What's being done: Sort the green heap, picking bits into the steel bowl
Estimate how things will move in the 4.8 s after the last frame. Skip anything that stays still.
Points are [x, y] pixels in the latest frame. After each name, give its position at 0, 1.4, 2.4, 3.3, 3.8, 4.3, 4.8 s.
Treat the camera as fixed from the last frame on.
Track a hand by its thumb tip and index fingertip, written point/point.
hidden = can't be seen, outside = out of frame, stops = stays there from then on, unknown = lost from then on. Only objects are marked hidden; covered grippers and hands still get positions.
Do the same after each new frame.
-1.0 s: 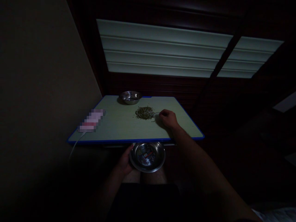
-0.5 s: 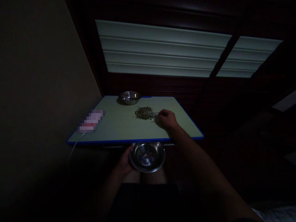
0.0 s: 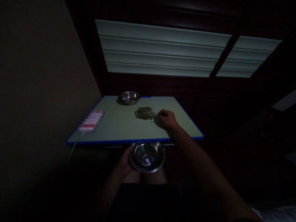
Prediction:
clear plastic scraper: [154, 116] [154, 117] [154, 118] [153, 119] [156, 118] [153, 120] [149, 124]
right hand: [159, 116]/[158, 116] [159, 116]/[156, 117] [157, 117]/[155, 117] [157, 117]/[155, 118] [159, 116]/[158, 117] [157, 118]/[156, 119] [154, 122]/[156, 124]

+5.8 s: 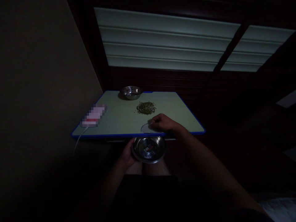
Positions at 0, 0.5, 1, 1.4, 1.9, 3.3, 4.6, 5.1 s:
clear plastic scraper: [147, 128] [146, 129] [155, 110] stops
right hand: [151, 126]/[154, 128] [152, 128]/[154, 129] [159, 111]/[160, 112] [164, 109]/[163, 110] [163, 109]/[161, 110] stops

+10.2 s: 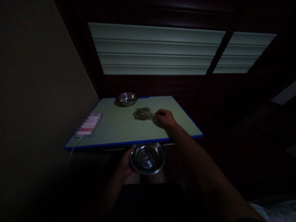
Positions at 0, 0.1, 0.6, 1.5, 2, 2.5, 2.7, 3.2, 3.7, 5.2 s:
clear plastic scraper: [152, 116] [152, 116] [153, 116] [151, 119] [149, 122] [148, 127] [147, 130] [146, 135] [146, 136] [152, 115]
right hand: [157, 116]/[155, 116] [157, 116]/[155, 116] [157, 116]/[155, 116] [154, 118]/[155, 118] [153, 121]/[153, 121] [152, 128]/[149, 122] [151, 130]/[148, 125] [150, 135]/[146, 130] [150, 137]/[147, 131] [157, 116]/[155, 115]

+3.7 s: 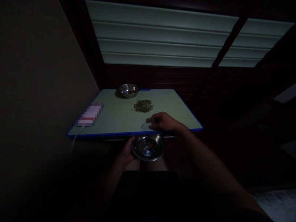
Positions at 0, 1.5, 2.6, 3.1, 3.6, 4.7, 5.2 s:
clear plastic scraper: [146, 128] [153, 108] [153, 109] [153, 110] [151, 111] [153, 108] [153, 108]
right hand: [150, 128]/[148, 123] [158, 108]/[156, 108] [157, 109]/[156, 109] [156, 109]/[156, 110] [154, 110]/[154, 111] [157, 109]/[156, 108] [157, 109]/[156, 109]

